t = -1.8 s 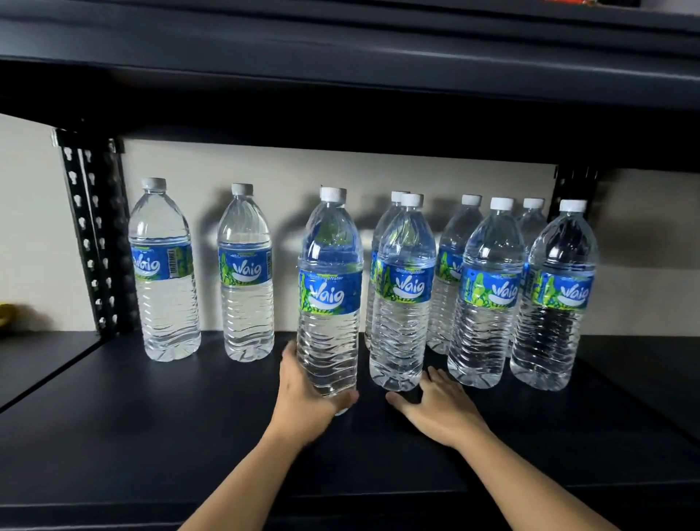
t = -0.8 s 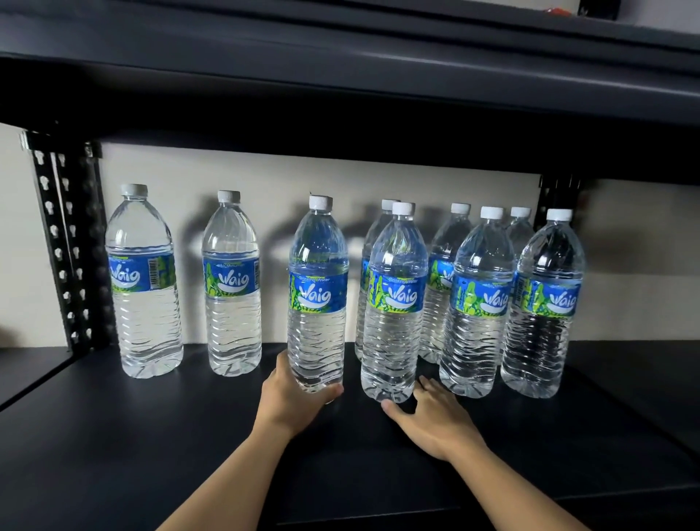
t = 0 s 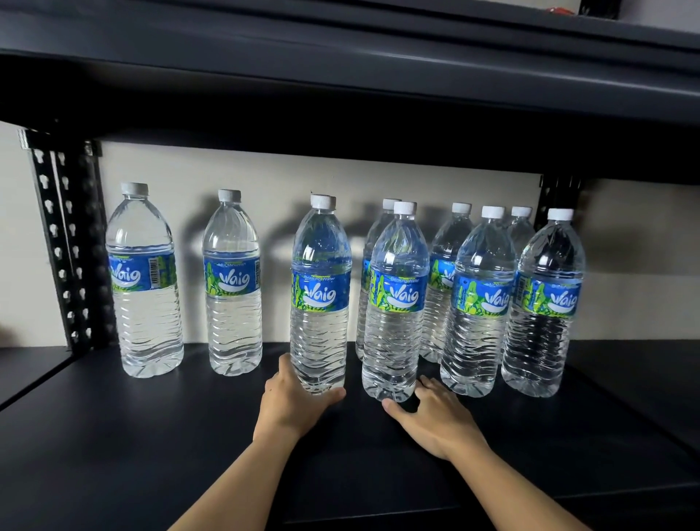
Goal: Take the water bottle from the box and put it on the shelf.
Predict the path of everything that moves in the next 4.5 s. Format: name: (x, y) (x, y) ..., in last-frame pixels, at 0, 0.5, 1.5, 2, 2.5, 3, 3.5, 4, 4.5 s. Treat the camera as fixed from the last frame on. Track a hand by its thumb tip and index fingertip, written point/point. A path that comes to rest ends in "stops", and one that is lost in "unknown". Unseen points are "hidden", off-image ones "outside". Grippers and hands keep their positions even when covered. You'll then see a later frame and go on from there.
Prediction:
left hand: (343, 387)/(301, 361) (343, 387)/(300, 363) (242, 496)/(242, 454) outside outside outside outside outside outside
right hand: (384, 395)/(415, 372) (383, 397)/(414, 375) (358, 425)/(360, 430) outside outside outside outside outside outside

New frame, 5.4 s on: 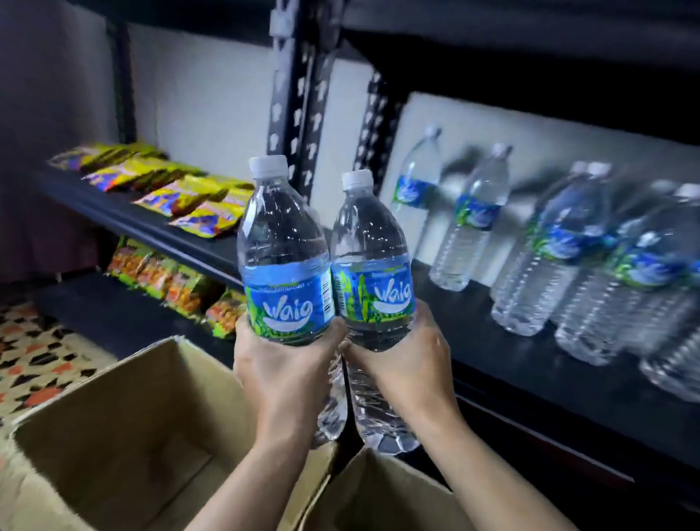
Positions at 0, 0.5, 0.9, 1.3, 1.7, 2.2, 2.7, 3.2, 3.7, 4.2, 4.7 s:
clear water bottle with blue label: (291, 307) (429, 206) (416, 182) (406, 168) (403, 173) (395, 181) (399, 185) (407, 188) (406, 194) (394, 207) (393, 207)
clear water bottle with blue label: (374, 312) (490, 239) (478, 201) (464, 231) (468, 230) stops
left hand: (347, 318)/(290, 308) (455, 235)/(394, 216) (438, 208)/(394, 194) (427, 196)/(386, 177) (424, 200)/(385, 181) (416, 205)/(378, 187) (420, 209)/(383, 191) (429, 211)/(393, 190) (429, 214)/(396, 194) (416, 229)/(388, 208) (401, 265)/(373, 245)
right hand: (341, 339)/(386, 303) (435, 254)/(485, 236) (436, 209)/(492, 207) (427, 244)/(480, 238) (431, 241)/(484, 238) (433, 239)/(485, 237) (431, 240)/(485, 236) (433, 263)/(490, 247) (435, 304)/(465, 300) (434, 306)/(466, 298) (431, 302)/(466, 294)

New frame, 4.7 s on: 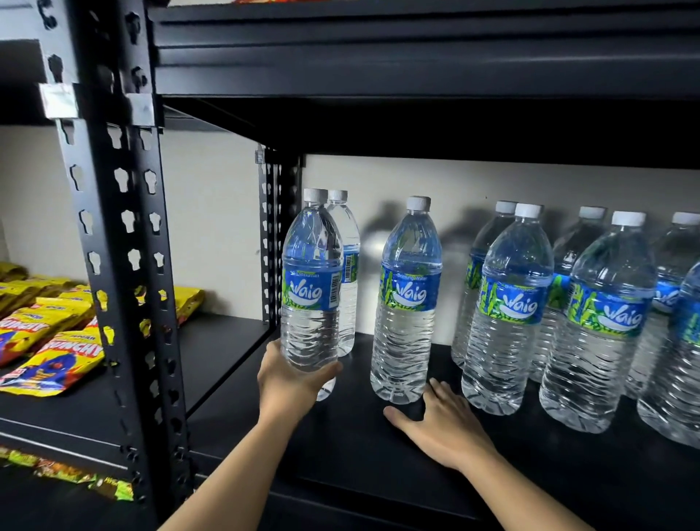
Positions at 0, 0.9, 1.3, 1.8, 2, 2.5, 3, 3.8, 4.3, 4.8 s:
left hand: (339, 366)/(299, 345) (342, 375)/(297, 348) (340, 375)/(301, 351) (341, 373)/(302, 354) (345, 381)/(303, 356) (326, 404)/(312, 386) outside outside outside outside
right hand: (387, 405)/(427, 374) (387, 403)/(425, 373) (388, 403)/(424, 373) (389, 403)/(423, 374) (391, 402)/(422, 378) (424, 420)/(432, 425) outside outside outside outside

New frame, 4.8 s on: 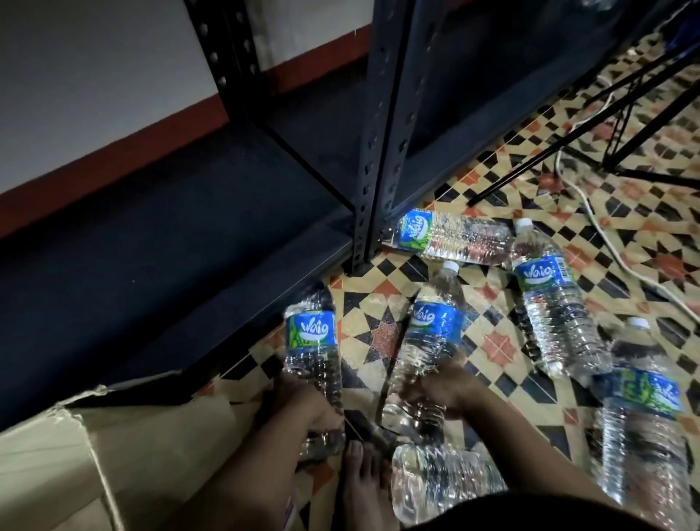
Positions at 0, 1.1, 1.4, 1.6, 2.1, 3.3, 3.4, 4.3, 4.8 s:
clear water bottle with blue label: (313, 361) (341, 364) (384, 345) (448, 307) hidden hidden hidden hidden hidden
clear water bottle with blue label: (429, 348) (419, 356) (450, 343) (503, 321) hidden hidden hidden hidden hidden
left hand: (351, 394)/(286, 377) (361, 373)/(321, 348) (408, 366)/(369, 320) (440, 331)/(395, 276) unknown
right hand: (404, 387)/(425, 398) (386, 348)/(443, 349) (413, 325)/(465, 337) (461, 322)/(532, 320) (681, 146)/outside unknown

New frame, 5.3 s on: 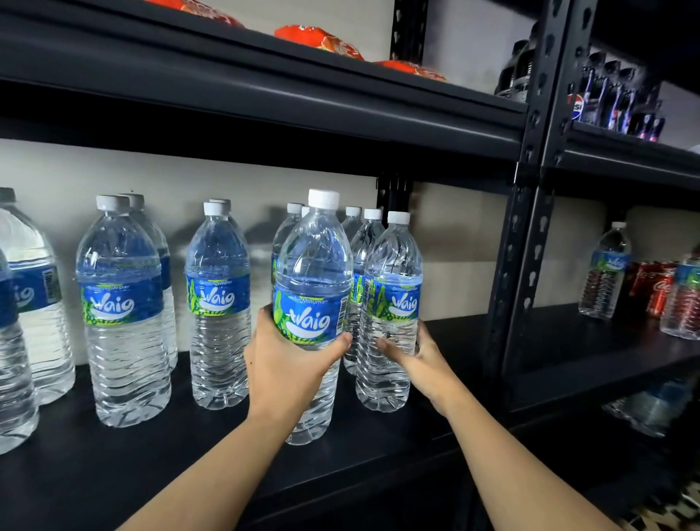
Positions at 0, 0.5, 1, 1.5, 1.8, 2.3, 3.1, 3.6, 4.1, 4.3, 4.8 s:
clear water bottle with blue label: (312, 317) (321, 319) (326, 305) (327, 317) stops
left hand: (351, 335)/(298, 311) (356, 334)/(304, 312) (362, 315)/(312, 300) (367, 368)/(297, 323) (361, 386)/(313, 355) (361, 387)/(313, 360) (418, 519)/(398, 473) outside outside outside outside
right hand: (371, 340)/(393, 312) (371, 343)/(393, 314) (368, 404)/(395, 370) (368, 408)/(390, 373) (369, 406)/(391, 377) (369, 406)/(390, 377) outside outside outside outside outside

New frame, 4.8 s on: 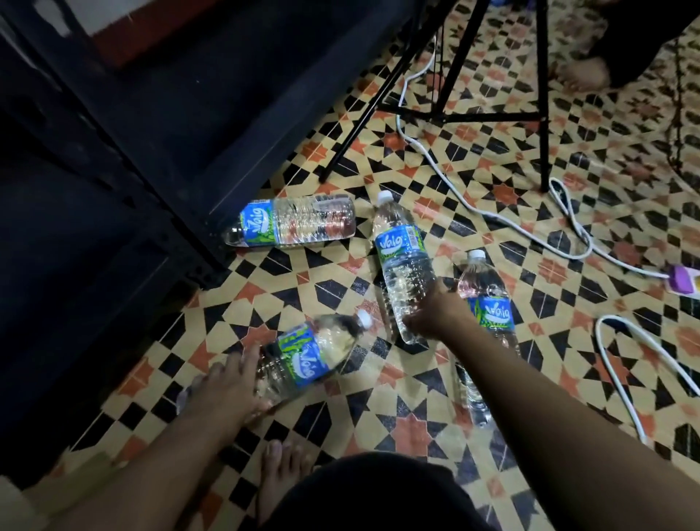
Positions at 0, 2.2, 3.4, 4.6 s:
clear water bottle with blue label: (279, 367) (167, 350) hidden hidden
clear water bottle with blue label: (404, 270) (398, 348) hidden hidden
left hand: (277, 399)/(251, 335) (238, 353)/(153, 332) unknown
right hand: (402, 322)/(436, 285) (349, 369)/(409, 343) unknown

